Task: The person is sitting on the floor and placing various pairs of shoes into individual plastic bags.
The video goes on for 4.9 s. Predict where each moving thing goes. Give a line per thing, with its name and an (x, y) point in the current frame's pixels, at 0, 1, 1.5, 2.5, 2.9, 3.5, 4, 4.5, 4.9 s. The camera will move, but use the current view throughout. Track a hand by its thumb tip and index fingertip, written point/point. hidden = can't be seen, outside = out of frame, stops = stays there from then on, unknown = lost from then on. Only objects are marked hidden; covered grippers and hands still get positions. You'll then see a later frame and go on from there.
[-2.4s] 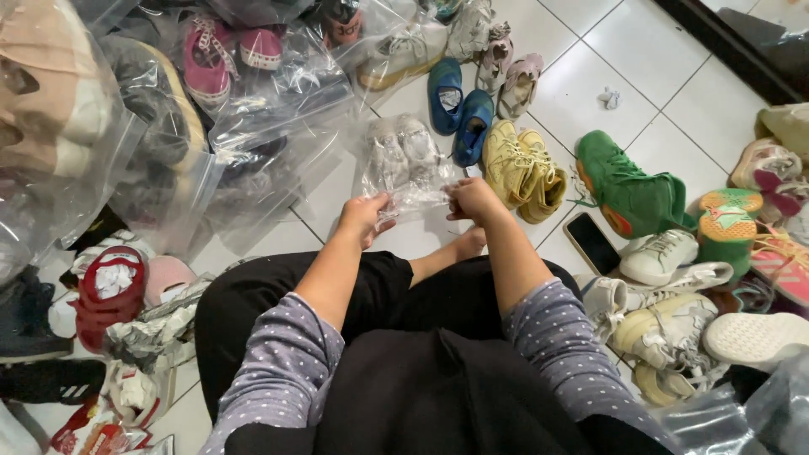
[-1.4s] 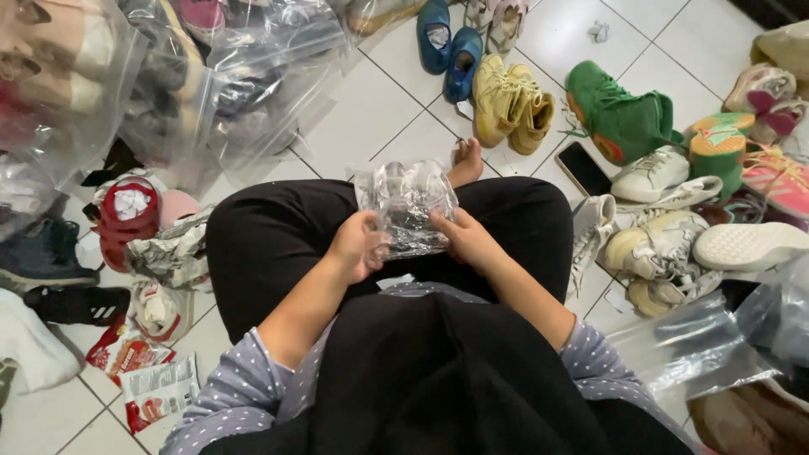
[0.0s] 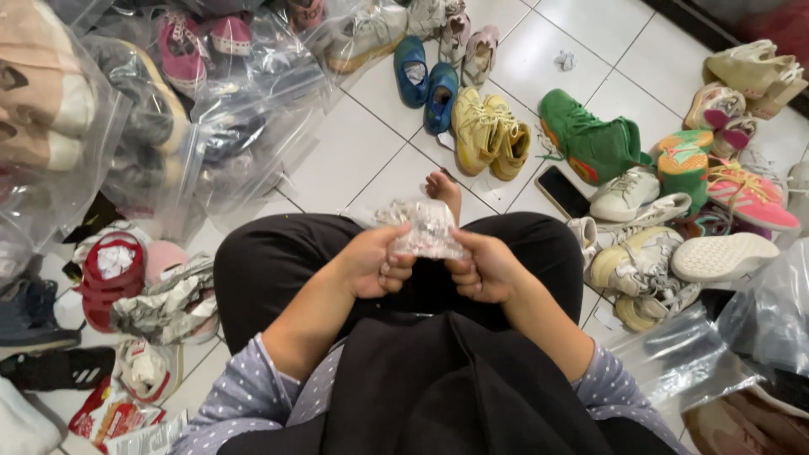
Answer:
clear plastic bag with small white shoes: (417, 229) (395, 175) (417, 193) (385, 159) (388, 163) (383, 159) (385, 167) (386, 160) (386, 154)
left hand: (410, 219)/(396, 251) (387, 149)/(384, 163) (386, 91)/(377, 100) (366, 159)/(361, 159) (368, 157)/(370, 160) (362, 154)/(366, 155) (359, 159)/(353, 161) (378, 145)/(371, 157) (376, 118)/(385, 137)
right hand: (454, 224)/(464, 259) (414, 150)/(423, 166) (421, 106)/(414, 91) (380, 159)/(394, 150) (389, 152)/(401, 154) (386, 148)/(395, 147) (378, 159)/(386, 153) (387, 151)/(392, 150) (388, 146)/(395, 144)

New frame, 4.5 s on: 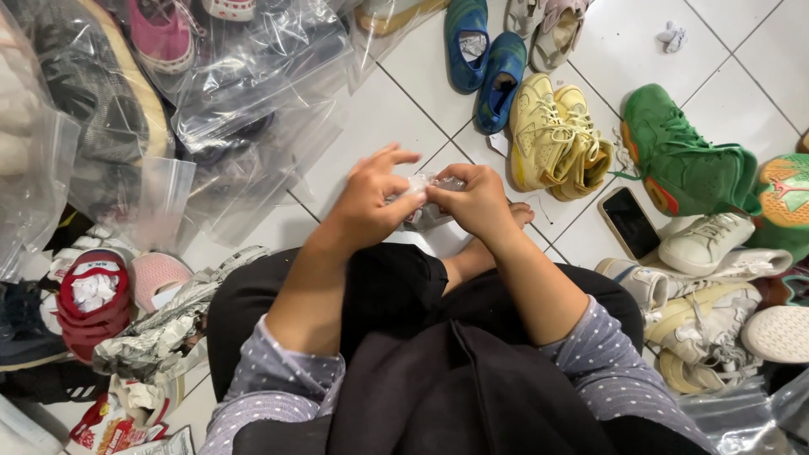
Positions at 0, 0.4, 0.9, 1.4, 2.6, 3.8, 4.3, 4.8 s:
clear plastic bag with small white shoes: (427, 207) (427, 202) (441, 202) (439, 207) (413, 200) (430, 220) (424, 221) (417, 223)
left hand: (420, 197)/(408, 207) (422, 159)/(430, 183) (454, 190)/(449, 191) (456, 207)/(462, 185) (421, 175)/(423, 168) (423, 183)/(433, 169) (427, 185)/(436, 168) (423, 185)/(431, 181)
right hand: (428, 189)/(435, 186) (432, 187)/(440, 180) (449, 190)/(451, 179) (454, 204)/(455, 208) (441, 197)/(420, 186) (434, 172)/(437, 169) (440, 194)/(431, 180) (432, 207)/(415, 181)

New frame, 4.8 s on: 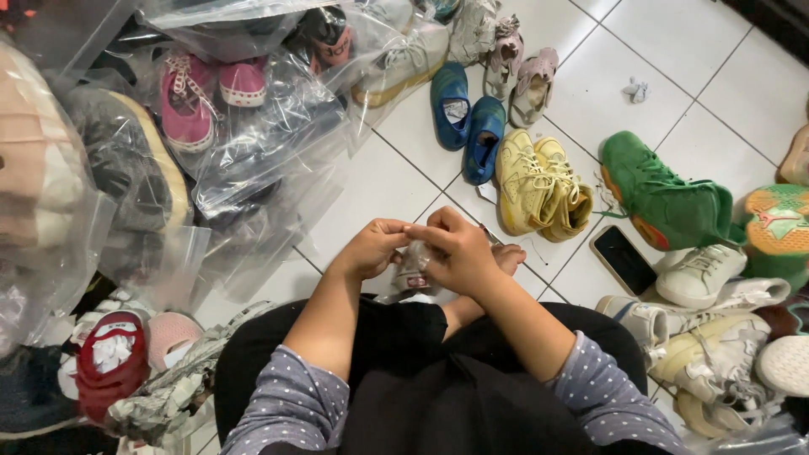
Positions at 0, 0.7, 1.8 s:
clear plastic bag with small white shoes: (415, 269) (399, 256) (438, 191)
left hand: (418, 233)/(426, 229) (390, 201)/(392, 201) (354, 178)/(358, 179)
right hand: (426, 253)/(408, 231) (399, 245)/(394, 244) (453, 164)/(450, 155)

